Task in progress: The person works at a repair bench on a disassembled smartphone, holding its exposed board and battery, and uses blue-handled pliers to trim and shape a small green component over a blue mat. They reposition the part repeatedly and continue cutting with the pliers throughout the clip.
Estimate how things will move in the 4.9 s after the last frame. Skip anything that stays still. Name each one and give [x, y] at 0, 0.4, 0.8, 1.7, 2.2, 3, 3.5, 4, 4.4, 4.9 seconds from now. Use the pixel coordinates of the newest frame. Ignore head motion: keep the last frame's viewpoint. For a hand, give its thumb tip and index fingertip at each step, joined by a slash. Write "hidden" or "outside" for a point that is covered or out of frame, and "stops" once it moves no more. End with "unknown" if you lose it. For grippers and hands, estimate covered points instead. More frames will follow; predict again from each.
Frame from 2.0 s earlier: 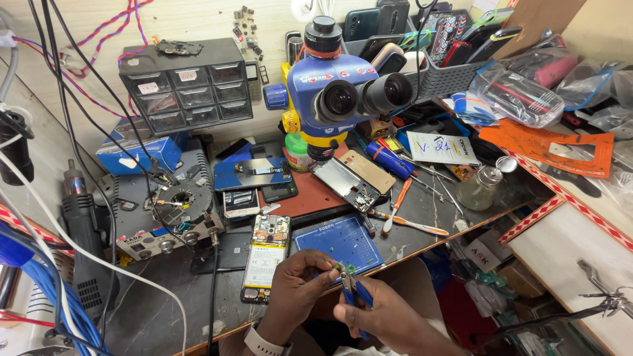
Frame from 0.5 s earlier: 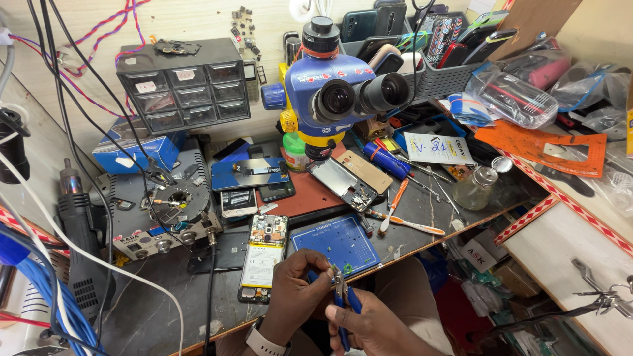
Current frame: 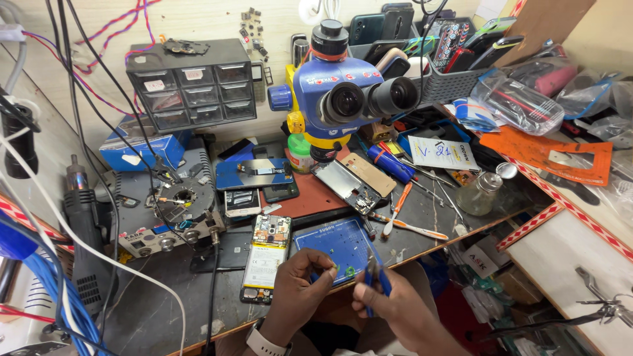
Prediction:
blue-handled cutting pliers: [375, 278] [370, 297] [367, 302] [368, 308] [373, 312] [372, 315] [374, 348] [381, 342] [386, 336] [387, 333]
small green circuit piece: [336, 269] [347, 279] [346, 281] [344, 288] stops
left hand: [334, 271]/[328, 267] [335, 280]/[340, 276] [340, 282]/[340, 271] [341, 289]/[348, 263] [341, 294]/[353, 267] [341, 295]/[354, 265] [341, 293]/[353, 264] stops
right hand: [359, 287]/[357, 284] [357, 318]/[361, 302] [360, 324]/[357, 318] [354, 335]/[365, 326] [358, 338]/[371, 322] [364, 338]/[367, 338] outside outside [412, 328]/[364, 333] outside/[371, 332]

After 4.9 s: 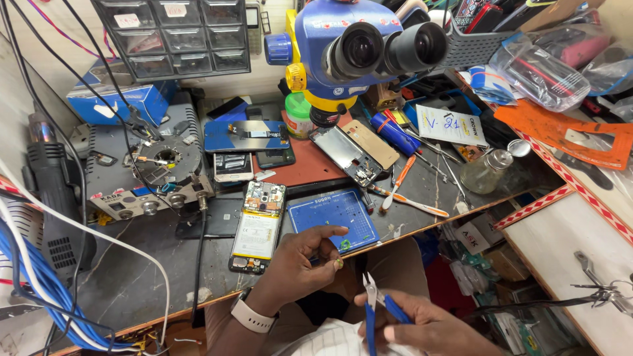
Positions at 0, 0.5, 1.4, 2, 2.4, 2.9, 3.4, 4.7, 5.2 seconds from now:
blue-handled cutting pliers: [378, 306] [360, 326] [363, 287] [365, 283] [366, 283] [368, 284] [372, 279] [362, 272] [360, 274]
small green circuit piece: [338, 264] [338, 263] [340, 261] [341, 261] [341, 261] [340, 263] [347, 261] [343, 251] [342, 247]
left hand: [336, 265]/[347, 232] [335, 265]/[343, 228] [337, 263]/[344, 223] [338, 263]/[342, 221] [338, 263]/[343, 221] [337, 265]/[348, 234] [338, 256]/[340, 253] [342, 257]/[345, 245] [340, 252]/[341, 242]
right hand: [385, 335]/[361, 304] [374, 339]/[342, 321] [374, 303]/[358, 303] [372, 300]/[360, 298] [373, 298]/[366, 299] [374, 298]/[367, 303] [374, 294]/[367, 298] [362, 285]/[355, 284] [361, 288]/[353, 286]

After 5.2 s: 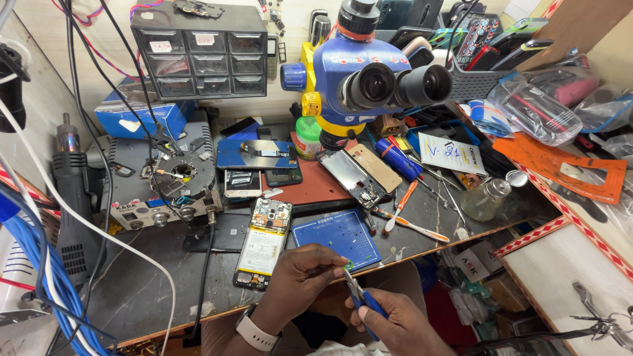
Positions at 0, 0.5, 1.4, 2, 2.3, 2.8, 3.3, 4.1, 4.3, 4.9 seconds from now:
blue-handled cutting pliers: [360, 298] [355, 304] [356, 305] [356, 308] stops
right hand: [361, 311]/[353, 310] [363, 319]/[346, 313] [363, 317]/[345, 321] [363, 319]/[347, 327] [364, 316]/[350, 325] [364, 323]/[348, 334] [365, 322]/[350, 333] [367, 322]/[352, 332] [365, 321]/[351, 331] [366, 318]/[351, 327]

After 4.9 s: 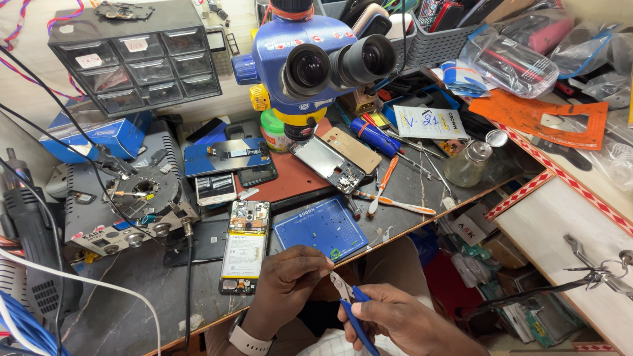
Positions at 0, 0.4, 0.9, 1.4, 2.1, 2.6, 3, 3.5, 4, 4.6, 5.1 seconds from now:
blue-handled cutting pliers: [349, 300] [351, 300] [352, 291] [352, 295] [340, 286] [342, 285] stops
small green circuit piece: [331, 271] [333, 271] [331, 262] [335, 272] [323, 263] [324, 256] [329, 257] [327, 260] [329, 266] [329, 263] [322, 259]
left hand: [325, 271]/[329, 264] [327, 271]/[332, 266] [329, 271]/[325, 255] [332, 277]/[328, 270] [321, 265]/[315, 263] [322, 267]/[321, 262] [322, 257]/[323, 259] [321, 265]/[324, 261] [320, 265]/[321, 265] [322, 264]/[321, 265] [319, 262]/[317, 261]
right hand: [357, 305]/[345, 316] [345, 308]/[353, 329] [342, 304]/[355, 322] [339, 307]/[352, 320] [336, 293]/[346, 284] [332, 293]/[335, 306] [336, 294]/[341, 309] [335, 294]/[342, 310] [332, 296]/[345, 303] [333, 296]/[345, 307] [336, 297]/[347, 311]

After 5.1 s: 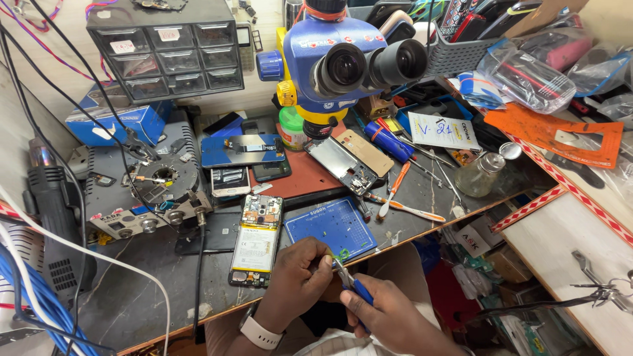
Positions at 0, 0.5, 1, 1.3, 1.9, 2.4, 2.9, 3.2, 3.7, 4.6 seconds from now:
left hand: [328, 260]/[326, 259] [323, 253]/[319, 256] [325, 254]/[321, 256] [324, 259]/[322, 261] [326, 258]/[322, 259] [324, 260]/[322, 262] [324, 263]/[321, 266] [324, 264]/[319, 266] stops
right hand: [343, 296]/[353, 310] [349, 296]/[357, 309] [344, 304]/[335, 307] [337, 306]/[351, 312] [340, 305]/[343, 272] [342, 310]/[347, 300] stops

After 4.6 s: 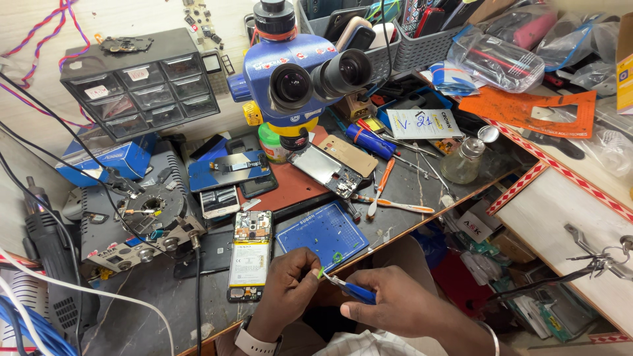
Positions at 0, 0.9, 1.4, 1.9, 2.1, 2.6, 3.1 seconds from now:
left hand: [317, 272]/[313, 277] [327, 270]/[319, 265] [324, 265]/[322, 267] [322, 268]/[329, 260] [319, 270]/[328, 261] [321, 268]/[320, 243] [320, 270]/[312, 233]
right hand: [345, 312]/[351, 302] [346, 290]/[363, 305] [346, 296]/[370, 309] [343, 295]/[359, 310] [342, 295]/[358, 310] [337, 295]/[351, 313] [339, 298]/[360, 312]

